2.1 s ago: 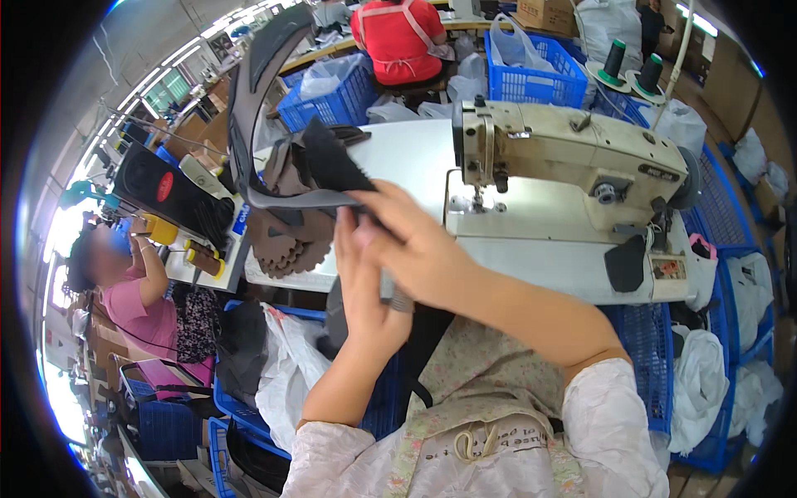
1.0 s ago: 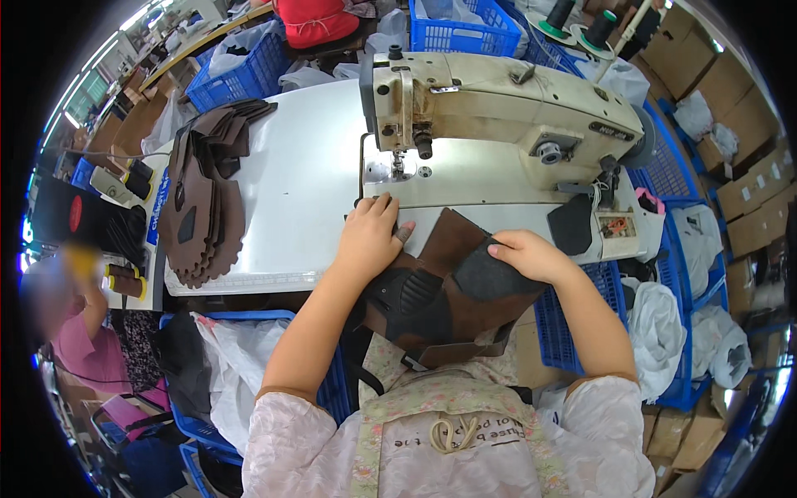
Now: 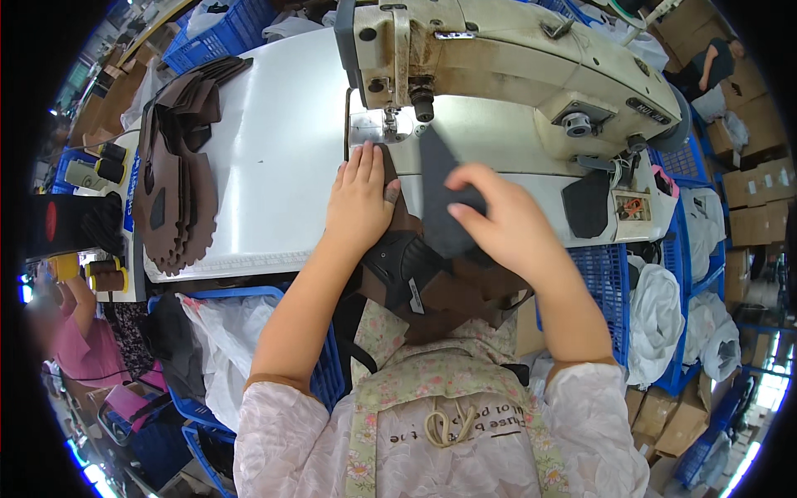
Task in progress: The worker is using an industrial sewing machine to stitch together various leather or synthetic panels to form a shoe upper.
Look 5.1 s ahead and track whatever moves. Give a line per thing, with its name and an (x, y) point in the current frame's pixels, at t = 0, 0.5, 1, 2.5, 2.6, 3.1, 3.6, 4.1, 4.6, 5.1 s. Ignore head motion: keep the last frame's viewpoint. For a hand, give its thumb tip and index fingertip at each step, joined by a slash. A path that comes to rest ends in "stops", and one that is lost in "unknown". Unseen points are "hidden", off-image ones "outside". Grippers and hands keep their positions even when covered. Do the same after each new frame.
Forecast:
brown and black shoe upper: (433, 284) (438, 290) (439, 279) (430, 256) (430, 254) (430, 253) (435, 257) stops
black kite-shaped fabric patch: (443, 193) (415, 179) (415, 175) (409, 155) (409, 154) (408, 156) (406, 156) (408, 155) (406, 152) (414, 159)
right hand: (457, 211)/(459, 184) (414, 202)/(418, 173) (419, 206)/(415, 177) (412, 186)/(409, 159) (412, 184)/(409, 157) (412, 185)/(410, 158) (410, 188)/(409, 161) (410, 186)/(409, 159) (408, 185)/(407, 162) (409, 196)/(408, 183)

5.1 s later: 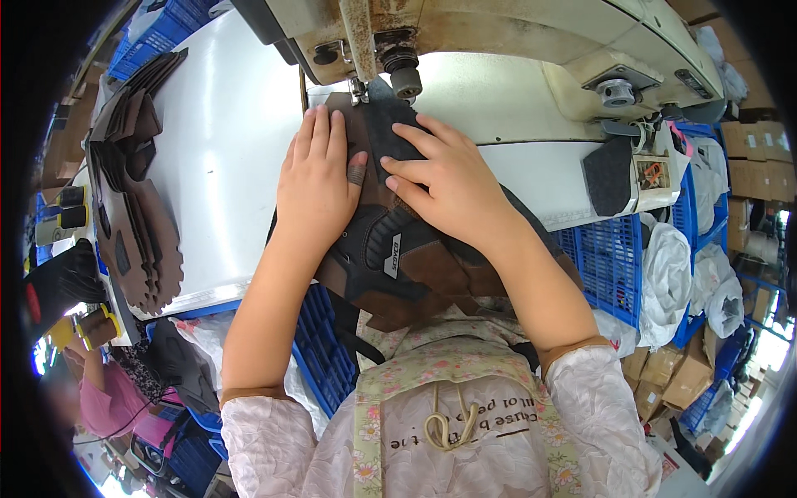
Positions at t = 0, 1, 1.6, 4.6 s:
black kite-shaped fabric patch: (394, 134) (395, 128) (393, 122) (403, 119)
right hand: (393, 184)/(390, 166) (392, 197)/(392, 168) (386, 189)/(385, 155) (382, 182)/(384, 149)

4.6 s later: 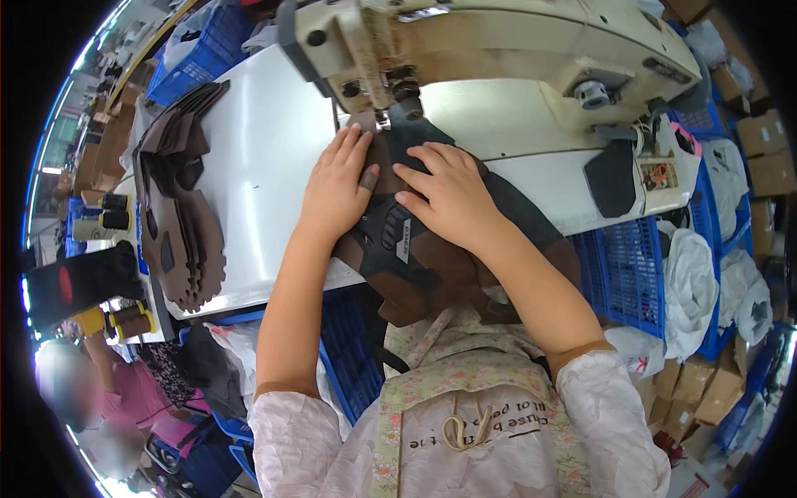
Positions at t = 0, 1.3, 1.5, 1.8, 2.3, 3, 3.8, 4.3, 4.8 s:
brown and black shoe upper: (442, 255) (442, 280) (432, 286) (442, 276) (442, 259) (439, 239) (436, 242) (435, 241) hidden
black kite-shaped fabric patch: (417, 143) (402, 143) (404, 142) (407, 139) (407, 132) (399, 137) (398, 140) (395, 141) hidden
gray sewing machine handwheel: (695, 90) (695, 90) (695, 90) (695, 90) (695, 90) (695, 90) (690, 78) stops
left hand: (370, 167)/(365, 135) (357, 179)/(348, 142) (356, 179)/(348, 142) (358, 178)/(352, 142) (356, 170)/(352, 137) (360, 166)/(356, 133) (359, 171)/(352, 136) (356, 172)/(351, 138) unknown
right hand: (402, 198)/(402, 170) (388, 212)/(393, 177) unknown

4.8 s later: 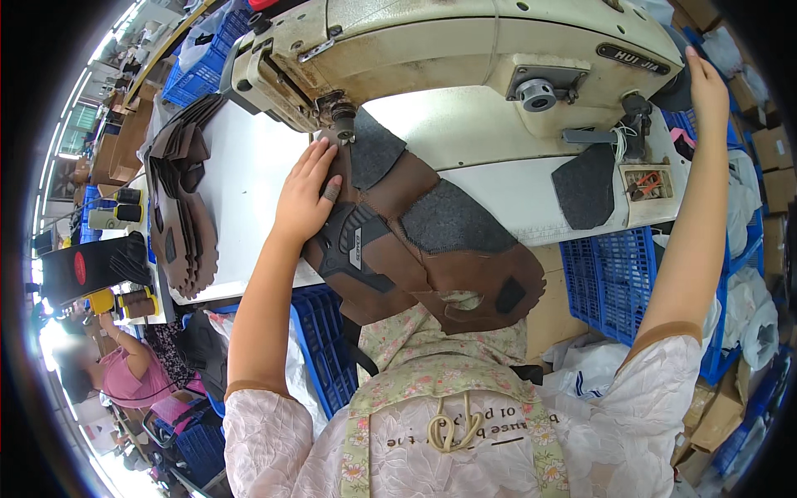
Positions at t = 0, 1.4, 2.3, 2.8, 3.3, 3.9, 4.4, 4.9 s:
brown and black shoe upper: hidden (410, 243) (410, 244) (410, 241) (419, 241) (412, 220) (404, 236) (411, 237)
orange thread snips: (648, 184) (648, 184) (645, 187) (643, 189) (648, 168) (266, 162) (286, 187) (407, 170)
right hand: (693, 53)/(693, 58) (677, 106)/(674, 106) (681, 111)/(681, 104) (641, 189)/(639, 183) (666, 155)/(654, 140) (267, 167)/(312, 85) (300, 167)/(299, 155) (407, 168)/(417, 148)

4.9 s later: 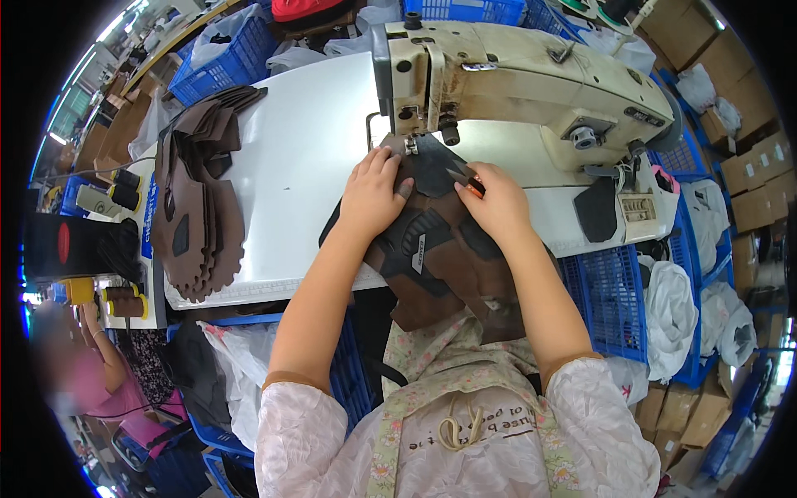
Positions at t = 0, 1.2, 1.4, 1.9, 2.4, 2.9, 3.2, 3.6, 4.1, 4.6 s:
brown and black shoe upper: (455, 249) (413, 293) (407, 299) (410, 294) (411, 291) (412, 291) (412, 292) (407, 291) (392, 307) (379, 317)
black kite-shaped fabric patch: (436, 168) (412, 200) (410, 208) (407, 220) (409, 221) (408, 223) (408, 222) (394, 221) (371, 251) (343, 252)
orange thread snips: (468, 186) (424, 239) (422, 248) (418, 190) (418, 194) (410, 194) (411, 192) (414, 198) (375, 220) (400, 198)
left hand: (406, 181)/(394, 156) (373, 219)/(369, 185) (371, 229)/(366, 194) (372, 238)/(368, 202) (373, 238)/(369, 202) (373, 238)/(369, 202) (371, 238)/(367, 202) (361, 190)/(361, 177) (353, 181)/(355, 194) (319, 193)/(326, 206)
right hand: (461, 186)/(469, 170) (426, 242)/(439, 234) (422, 256)/(438, 248) (411, 202)/(421, 182) (409, 206)/(414, 189) (404, 206)/(404, 191) (406, 205)/(408, 189) (396, 211)/(402, 190) (365, 235)/(364, 212) (381, 212)/(381, 194)

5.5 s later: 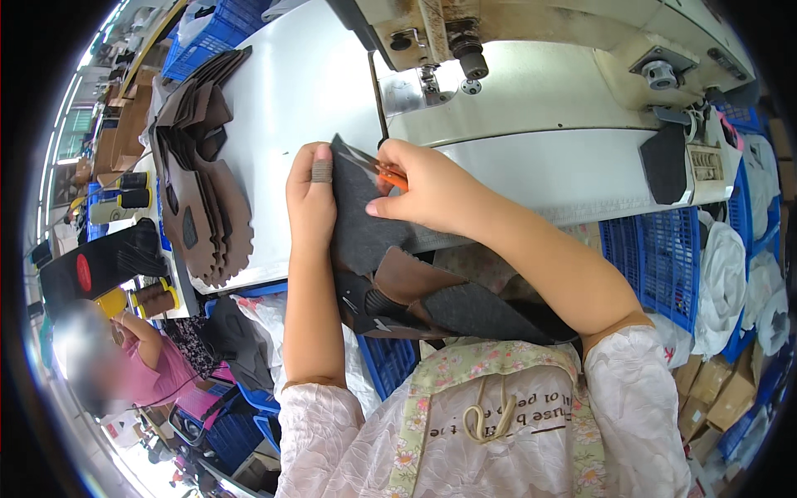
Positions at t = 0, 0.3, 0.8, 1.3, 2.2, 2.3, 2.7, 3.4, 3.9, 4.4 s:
brown and black shoe upper: (405, 296) (404, 302) (412, 303) (416, 310) (416, 314) (416, 333) (240, 281) (288, 180) (316, 209) (290, 176)
black kite-shaped fabric patch: (367, 218) (440, 201) (485, 166) stops
orange thread snips: (381, 171) (441, 154) (430, 162) (382, 163) (712, 288) (706, 290) (675, 264) (592, 168) (562, 121) (582, 134)
left hand: (317, 149)/(331, 152) (313, 164)/(337, 148) (341, 198)/(346, 146) (341, 206)/(344, 148) (327, 187)/(336, 166) (298, 201)/(306, 182) (133, 103)/(142, 91) (279, 19)/(282, 11) (307, 116)/(291, 114) (341, 142)/(297, 113)
right hand: (370, 209)/(385, 178) (447, 179)/(437, 161) (421, 176)/(438, 162) (382, 179)/(393, 166) (702, 290)/(707, 282) (694, 289)/(700, 281) (665, 261)/(674, 260) (582, 182)/(586, 151) (559, 129)/(563, 107) (439, 41)/(449, 26)

